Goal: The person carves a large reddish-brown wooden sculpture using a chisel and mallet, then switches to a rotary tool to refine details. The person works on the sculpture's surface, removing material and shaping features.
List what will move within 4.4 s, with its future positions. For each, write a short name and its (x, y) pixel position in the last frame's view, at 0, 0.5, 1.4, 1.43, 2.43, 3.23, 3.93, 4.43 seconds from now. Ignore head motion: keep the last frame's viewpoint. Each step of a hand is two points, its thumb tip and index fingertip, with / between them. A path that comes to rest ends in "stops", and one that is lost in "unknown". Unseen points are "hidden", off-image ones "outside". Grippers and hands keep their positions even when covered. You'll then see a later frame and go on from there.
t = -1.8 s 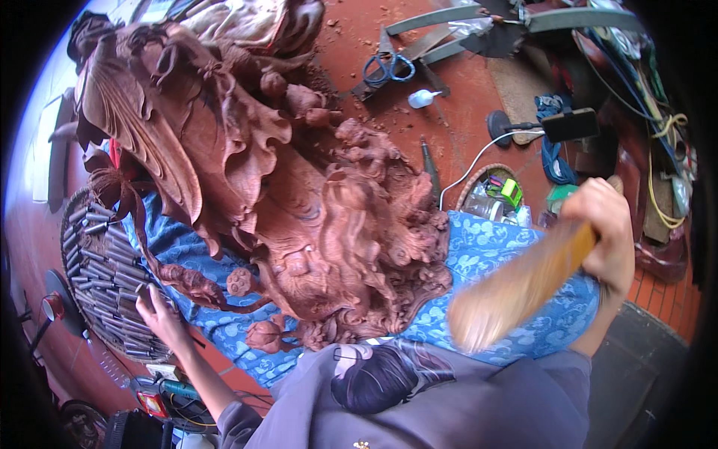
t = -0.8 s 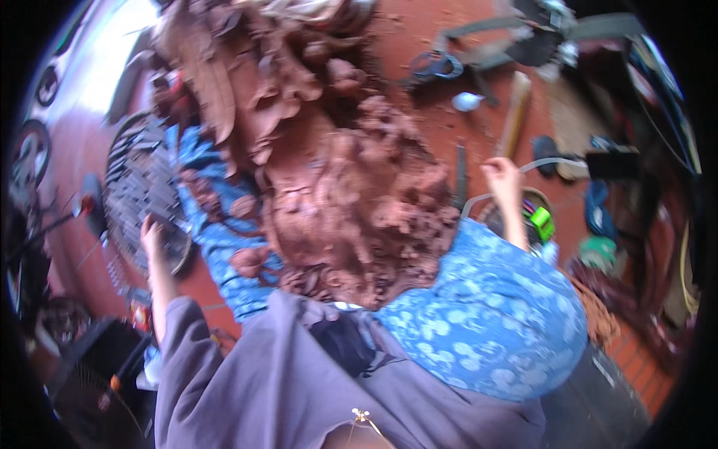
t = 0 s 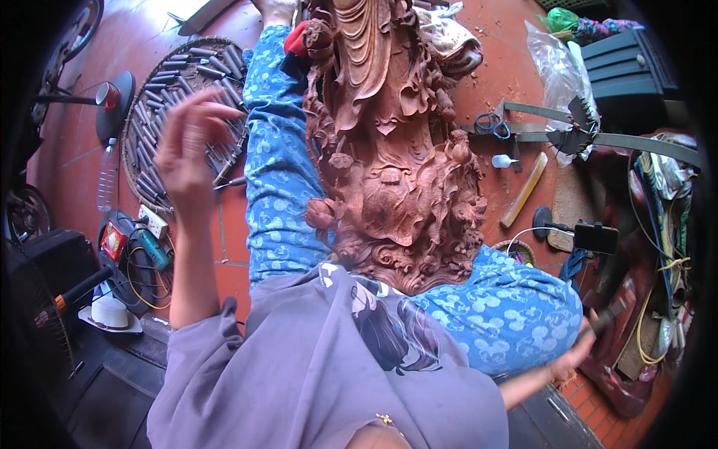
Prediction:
dark rotary tool handpiece: (602, 320) (567, 324) (406, 320) (399, 318) (390, 317) (433, 367) (407, 326) (415, 309)
dark-handled carving chisel: (233, 182) (249, 184) (227, 143) (227, 143) hidden hidden hidden hidden
small metal rotary bit: hidden hidden hidden hidden hidden (438, 334) (620, 140) (591, 135)
left hand: (204, 115)/(216, 94) (237, 201)/(236, 191) (222, 147)/(234, 156) (249, 171)/(258, 180) (408, 315)/(363, 302) (408, 344)/(396, 348) (410, 305)/(395, 313) (415, 295)/(402, 304)
right hand: (584, 340)/(591, 324) (581, 386)/(573, 365) (395, 318)/(386, 297) (387, 317)/(384, 297) (355, 324)/(364, 311) (435, 342)/(440, 327) (618, 142)/(621, 141) (590, 138)/(593, 140)

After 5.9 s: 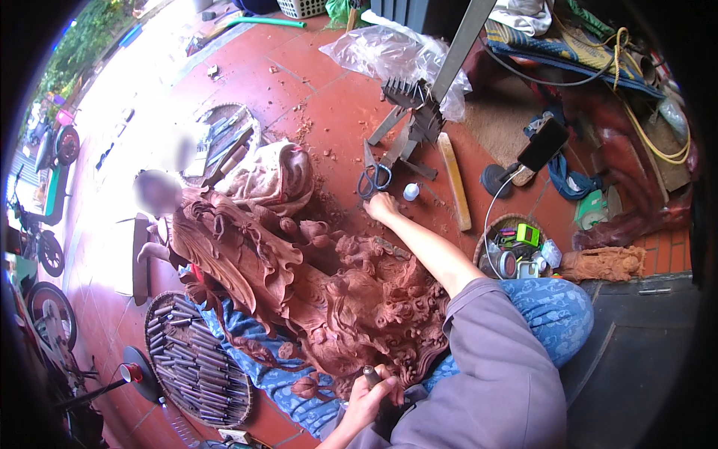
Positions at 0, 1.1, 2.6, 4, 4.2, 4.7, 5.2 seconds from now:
dark rotary tool handpiece: (381, 395) (393, 394) (395, 399) (387, 426) (390, 426) (391, 420) (393, 420)
small metal rotary bit: hidden (437, 123) (458, 115) (365, 384) (366, 387) (370, 389) (378, 392)
left hand: (391, 378)/(389, 388) (404, 377)/(402, 387) (404, 381)/(402, 390) (399, 408)/(399, 416) (403, 409)/(403, 416) (405, 405)/(407, 410) (408, 405)/(408, 414)
right hand: (362, 204)/(374, 202) (432, 128)/(440, 126) (461, 116)/(462, 117) (369, 390)/(365, 384) (369, 394)/(364, 388) (373, 395)/(368, 387) (382, 399)/(376, 393)

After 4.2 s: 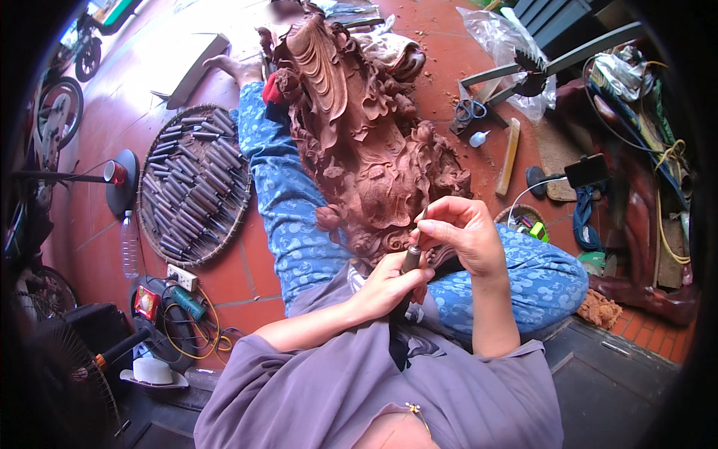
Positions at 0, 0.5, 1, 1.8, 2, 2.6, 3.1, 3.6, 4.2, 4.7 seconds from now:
dark rotary tool handpiece: (404, 290) (405, 286) (406, 286) (407, 268) (421, 262) (416, 272) (398, 268) (365, 270) (387, 261) (398, 258)
small metal rotary bit: (424, 216) (421, 225) (423, 234) (398, 217) (416, 202) (394, 220) hidden hidden hidden hidden
small round woven basket of supplies: (522, 223) (522, 223) (522, 223) (522, 223) (522, 223) (522, 223) (522, 223) (522, 223) (495, 242) (505, 226)
left hand: (430, 271)/(421, 284) (430, 271)/(425, 282) (432, 272)/(424, 286) (412, 239)/(420, 252) (405, 229)/(427, 226) (403, 249)/(427, 228) (386, 252)/(394, 243) (330, 208)/(357, 213) (355, 207)/(375, 211) (371, 200)/(388, 208)
right hand: (424, 224)/(419, 219) (422, 232)/(418, 224) (424, 243)/(420, 236) (433, 270)/(416, 260) (434, 278)/(404, 291) (439, 277)/(411, 306) (395, 289)/(398, 280) (553, 315)/(540, 304) (483, 290)/(479, 288) (512, 277)/(505, 279)

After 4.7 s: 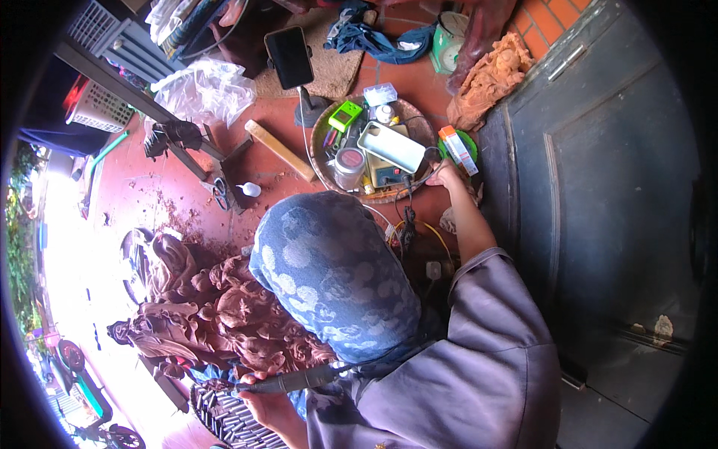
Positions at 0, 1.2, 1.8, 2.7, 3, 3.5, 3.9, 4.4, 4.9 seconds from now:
dark rotary tool handpiece: (295, 379) (311, 374) (313, 369) (319, 366) (318, 368) (318, 369) (319, 368) (322, 367) (316, 369)
orange and white box: (458, 150) (454, 145) (448, 133) (407, 126) stops
green hand mirror: (462, 154) (462, 154) (462, 154) (458, 151) (467, 111) (387, 105) stops
phone in white case: (392, 147) (392, 147) (392, 147) (392, 147) (392, 147) (392, 149) (388, 117) (373, 113) (367, 116)
left hand: (235, 399)/(248, 381) (254, 390)/(271, 374) (256, 382)/(273, 365) (263, 376)/(278, 359) (264, 378)/(279, 362) (266, 384)/(282, 367) (269, 382)/(284, 365) (271, 379)/(287, 364) (266, 385)/(281, 366)
right hand: (430, 162)/(430, 171) (450, 162)/(472, 149) (447, 152)/(463, 149) (461, 158)/(467, 160) (474, 121)/(480, 111) (394, 138)/(395, 103) (397, 133)/(396, 115) (394, 108)/(396, 96) (399, 172)/(397, 156)

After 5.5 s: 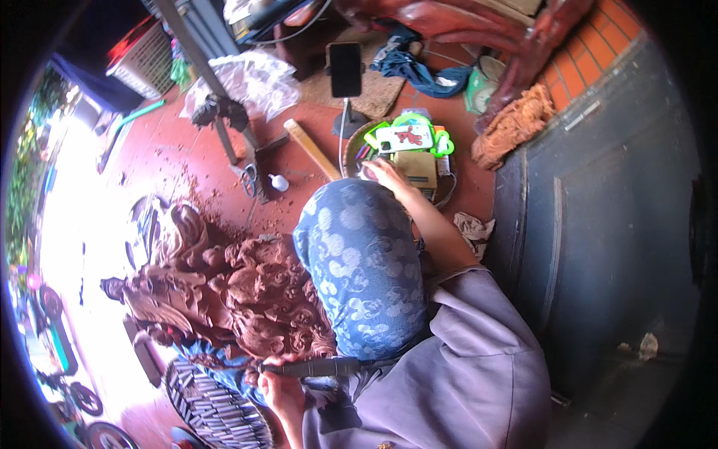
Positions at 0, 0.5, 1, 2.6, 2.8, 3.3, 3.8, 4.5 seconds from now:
dark rotary tool handpiece: (314, 367) (320, 361) (308, 367) (245, 367) (244, 365) (249, 361) (249, 359) (243, 358)
small metal rotary bit: hidden hidden (251, 349) (236, 334) (235, 328) (243, 326) (243, 325) (238, 324)
clear jar with red-labelled lid: (370, 172) (482, 173) hidden hidden hidden hidden hidden hidden
left hand: (264, 377)/(278, 362) (266, 367)/(283, 355) (260, 357)/(286, 341) (243, 350)/(236, 345) (242, 341)/(237, 340) (252, 340)/(247, 340) (253, 340)/(248, 338) (244, 335)/(243, 337)
right hand: (368, 189)/(363, 159) (472, 175)/(487, 154) (371, 255)/(348, 242) (252, 410)/(244, 393) (248, 404)/(246, 388) (249, 392)/(244, 384) (247, 390)/(242, 381) (244, 386)/(238, 379)

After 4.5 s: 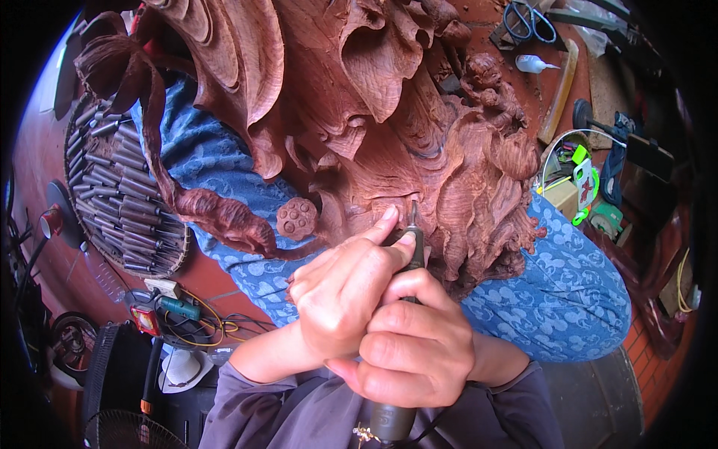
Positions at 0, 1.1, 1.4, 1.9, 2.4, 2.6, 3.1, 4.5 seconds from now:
dark rotary tool handpiece: (402, 323) (393, 332) (392, 337) (386, 336) (407, 339) (424, 336) (423, 347) (417, 337)
small metal rotary bit: (414, 212) (416, 209) (415, 214) (414, 212) (421, 208) (426, 207) (421, 222) (421, 226)
left hand: (416, 257)/(399, 249) (401, 262)/(394, 236) (404, 266)/(397, 240) (402, 255)/(396, 239) (413, 269)/(400, 239) (417, 271)/(403, 246) (419, 270)/(410, 259) (432, 273)/(415, 256)
right hand: (342, 359)/(367, 367) (344, 368)/(346, 350) (348, 377)/(345, 359) (338, 366)/(352, 361) (355, 378)/(369, 356) (367, 388)/(390, 363) (364, 394)/(401, 389) (362, 371)/(394, 375)

